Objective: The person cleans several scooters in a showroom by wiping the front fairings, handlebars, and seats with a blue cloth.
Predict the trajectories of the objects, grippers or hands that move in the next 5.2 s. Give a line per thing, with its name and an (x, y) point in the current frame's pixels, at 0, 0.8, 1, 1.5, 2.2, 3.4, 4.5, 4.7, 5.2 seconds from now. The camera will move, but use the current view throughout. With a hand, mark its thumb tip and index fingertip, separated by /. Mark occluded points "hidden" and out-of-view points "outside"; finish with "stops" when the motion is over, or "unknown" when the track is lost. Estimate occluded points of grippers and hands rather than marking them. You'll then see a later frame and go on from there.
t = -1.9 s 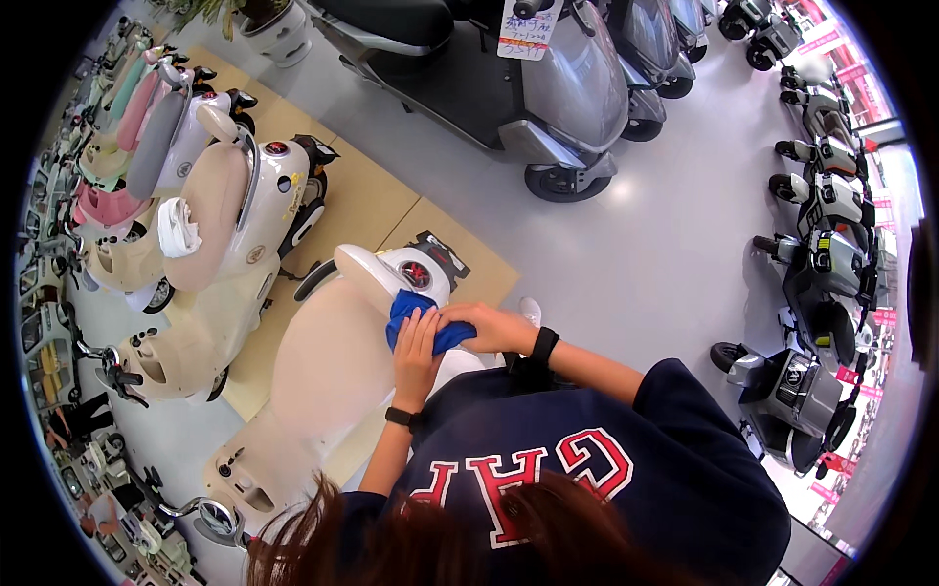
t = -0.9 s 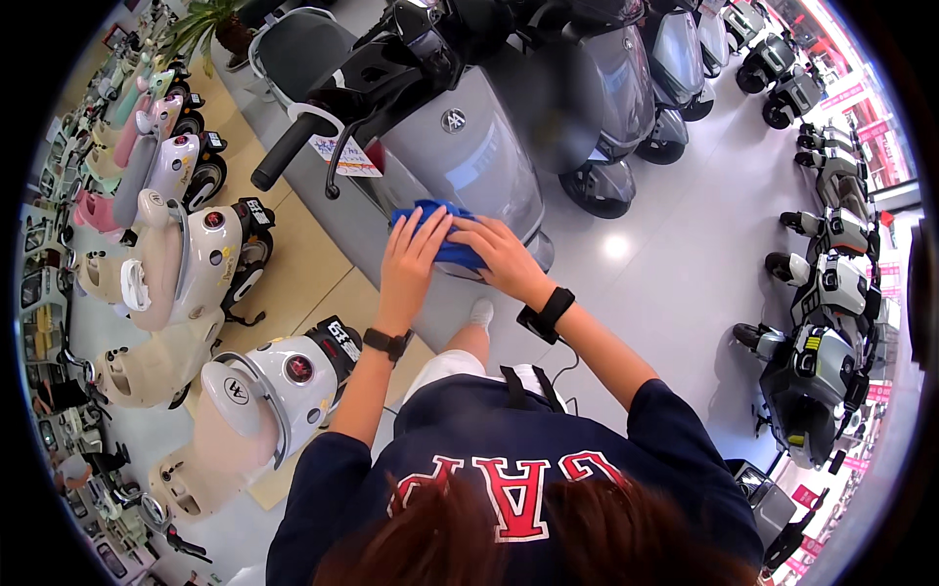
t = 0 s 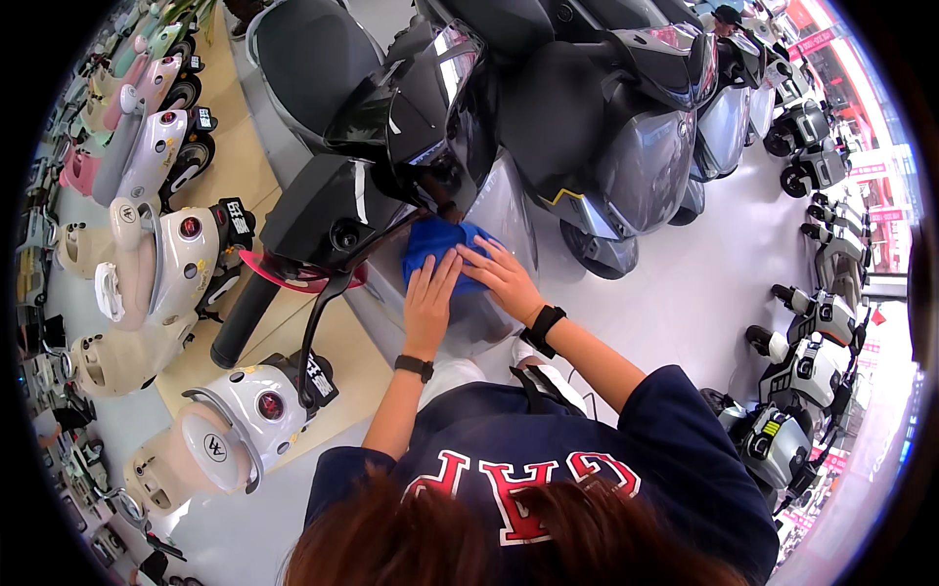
blue cleaning cloth: (446, 252) (500, 272) (516, 251) (482, 284) (407, 315) (494, 195) (474, 250) (495, 300) (528, 316)
left hand: (443, 286)/(456, 258) (504, 297)/(513, 266) (521, 277)/(533, 251) (483, 312)/(490, 281) (421, 342)/(396, 316) (507, 227)/(517, 190) (482, 283)/(487, 245) (500, 330)/(498, 298) (525, 337)/(529, 311)
right hand: (485, 277)/(464, 263) (537, 275)/(520, 266) (554, 265)/(534, 251) (519, 289)/(495, 278) (426, 328)/(396, 322) (539, 217)/(516, 191) (516, 248)/(488, 228) (523, 297)/(497, 289) (553, 317)/(533, 311)

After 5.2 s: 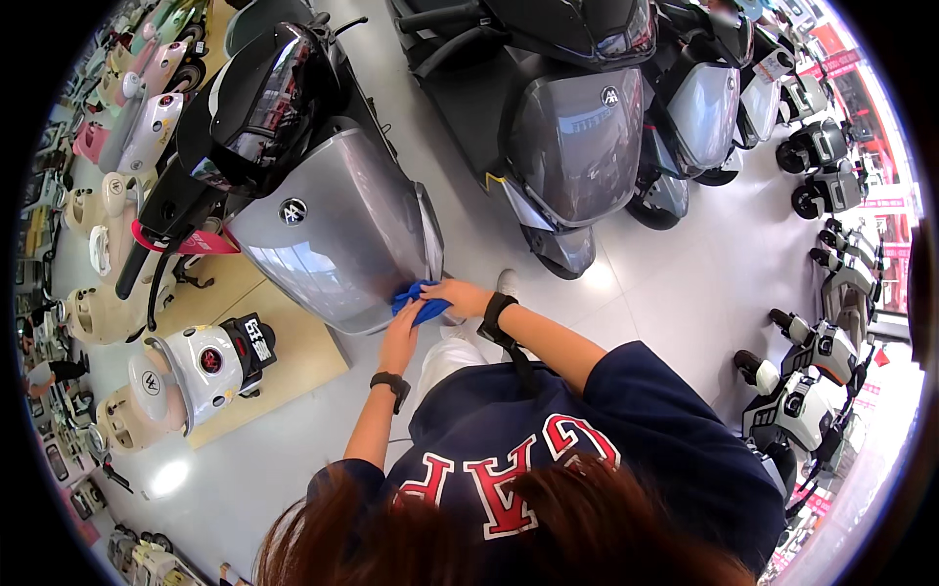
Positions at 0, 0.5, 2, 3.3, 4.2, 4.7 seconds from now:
blue cleaning cloth: (420, 302) (560, 174) (581, 186) (616, 175) (556, 150) (526, 196)
left hand: (416, 323)/(420, 297) (540, 186)/(561, 166) (569, 203)/(590, 182) (616, 202)/(622, 172) (568, 181)/(549, 149) (541, 219)/(520, 194)
right hand: (448, 306)/(424, 297) (586, 193)/(567, 165) (598, 220)/(594, 177) (640, 183)/(622, 159) (588, 155)/(560, 146) (547, 198)/(525, 192)

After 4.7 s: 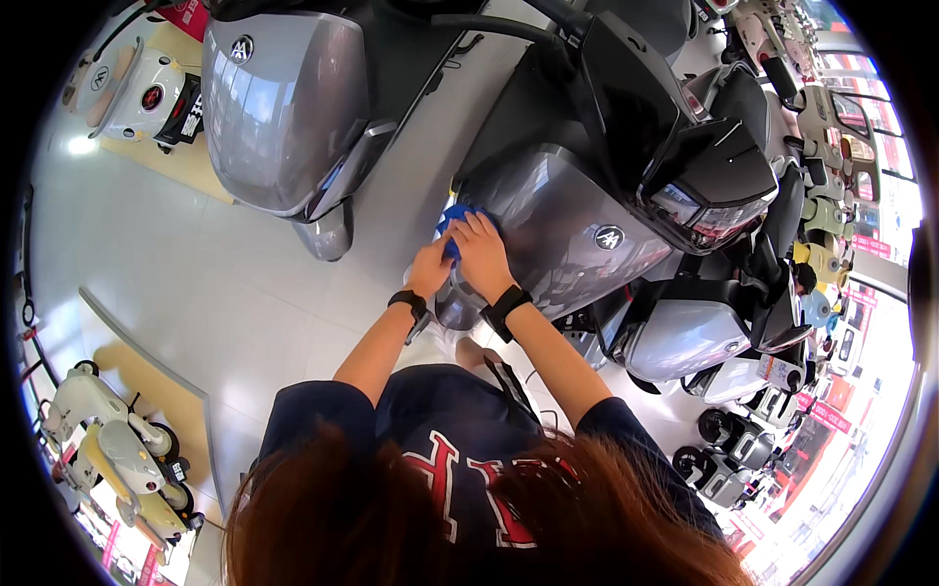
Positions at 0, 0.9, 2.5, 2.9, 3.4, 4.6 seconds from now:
blue cleaning cloth: (456, 229) (516, 261) (680, 336) (714, 333) (719, 343) (703, 325)
left hand: (449, 258)/(456, 220) (487, 278)/(521, 261) (659, 336)/(682, 339) (701, 336)/(721, 339) (707, 351)/(726, 350) (676, 339)/(702, 326)
right hand: (467, 249)/(455, 224) (532, 297)/(530, 262) (661, 361)/(689, 345) (694, 354)/(722, 340) (701, 365)/(726, 347) (698, 342)/(712, 329)

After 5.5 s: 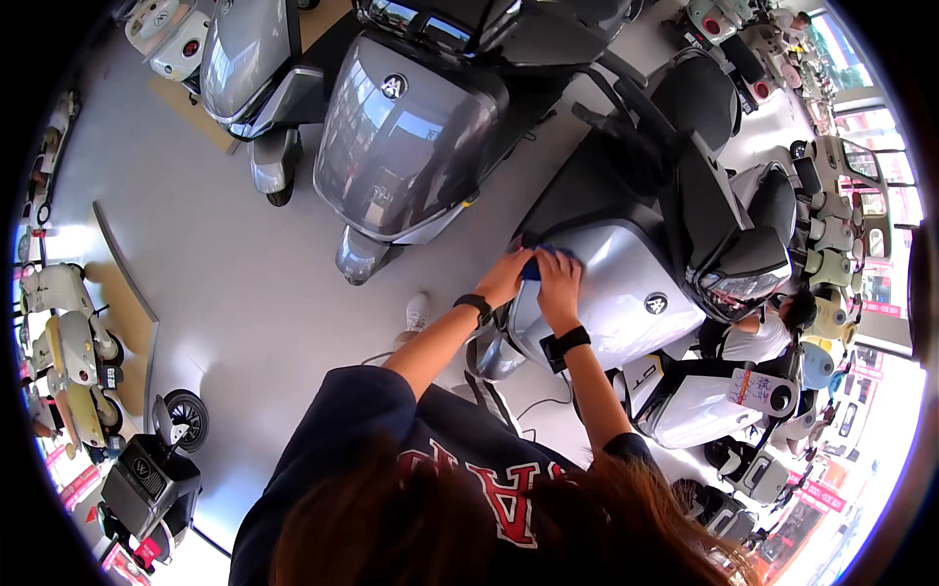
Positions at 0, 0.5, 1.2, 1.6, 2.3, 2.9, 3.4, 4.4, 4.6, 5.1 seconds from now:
blue cleaning cloth: (540, 262) (438, 125) (371, 186) (461, 16) outside (436, 3) (390, 22) outside outside (345, 123)
left hand: (514, 278)/(531, 254) (415, 156)/(448, 125) (338, 183)/(367, 167) (425, 54)/(458, 17) (353, 24)/outside (394, 31)/outside (353, 50)/(384, 14) outside (309, 22)/outside (315, 144)/(343, 125)
right hand: (546, 281)/(538, 253) (468, 167)/(453, 119) (404, 191)/(374, 157) (476, 72)/(467, 11) (386, 29)/outside (431, 57)/outside (395, 73)/(388, 14) (329, 8)/outside (339, 29)/outside (341, 144)/(338, 112)

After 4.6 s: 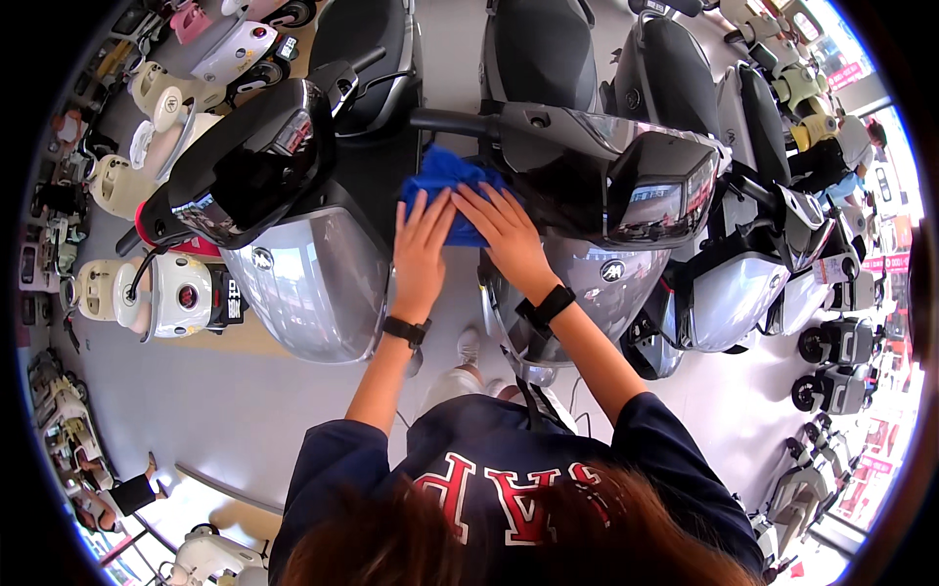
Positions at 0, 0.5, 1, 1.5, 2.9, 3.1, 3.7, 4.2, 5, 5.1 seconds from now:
blue cleaning cloth: (453, 193) (524, 303) (479, 370) (310, 270) (290, 256) (289, 239) (328, 277) (267, 273) (264, 266) (278, 290)
left hand: (434, 237)/(458, 201) (501, 333)/(519, 304) (466, 382)/(471, 363) (296, 306)/(309, 273) (282, 286)/(283, 254) (280, 267)/(280, 232) (317, 297)/(328, 268) (265, 304)/(264, 272) (274, 298)/(261, 268) (292, 318)/(274, 290)
right hand: (489, 233)/(463, 196) (542, 324)/(523, 302) (496, 368)/(478, 348) (343, 299)/(319, 275) (318, 270)/(291, 249) (322, 252)/(294, 228) (360, 293)/(339, 266) (296, 297)/(264, 271) (289, 291)/(257, 265) (296, 313)/(266, 287)

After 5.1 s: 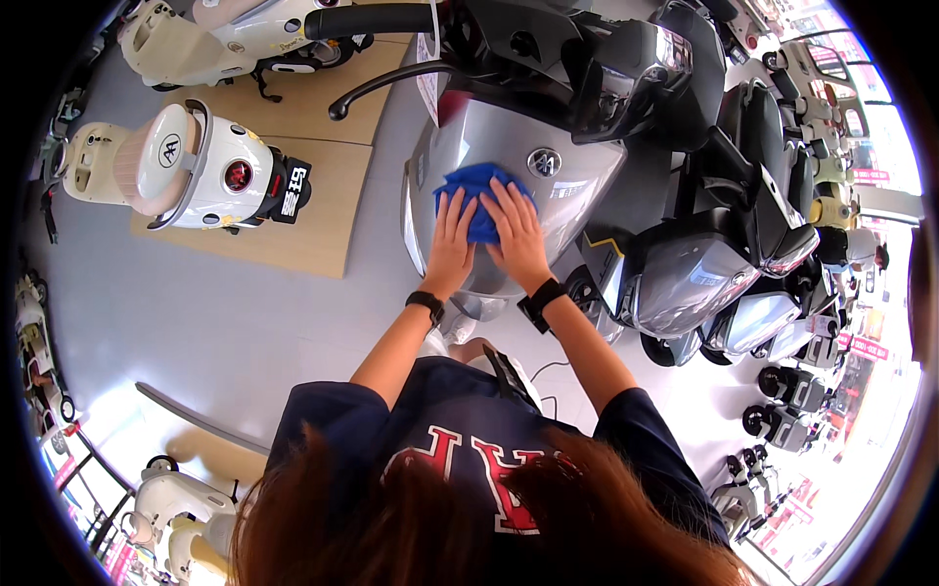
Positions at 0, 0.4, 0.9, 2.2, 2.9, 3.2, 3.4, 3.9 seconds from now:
blue cleaning cloth: (481, 201) (468, 211) (459, 127) (460, 165) (518, 189) (521, 234) (576, 185) (548, 264)
left hand: (472, 236)/(476, 198) (479, 248)/(464, 207) (472, 171)/(450, 118) (464, 213)/(457, 159) (503, 234)/(528, 193) (501, 253)/(542, 235) (556, 212)/(603, 195) (540, 271)/(563, 263)
right hand: (496, 233)/(489, 193) (491, 239)/(477, 204) (475, 156)/(460, 115) (473, 199)/(461, 160) (529, 237)/(535, 198) (520, 273)/(541, 237) (562, 228)/(594, 194) (529, 285)/(555, 260)

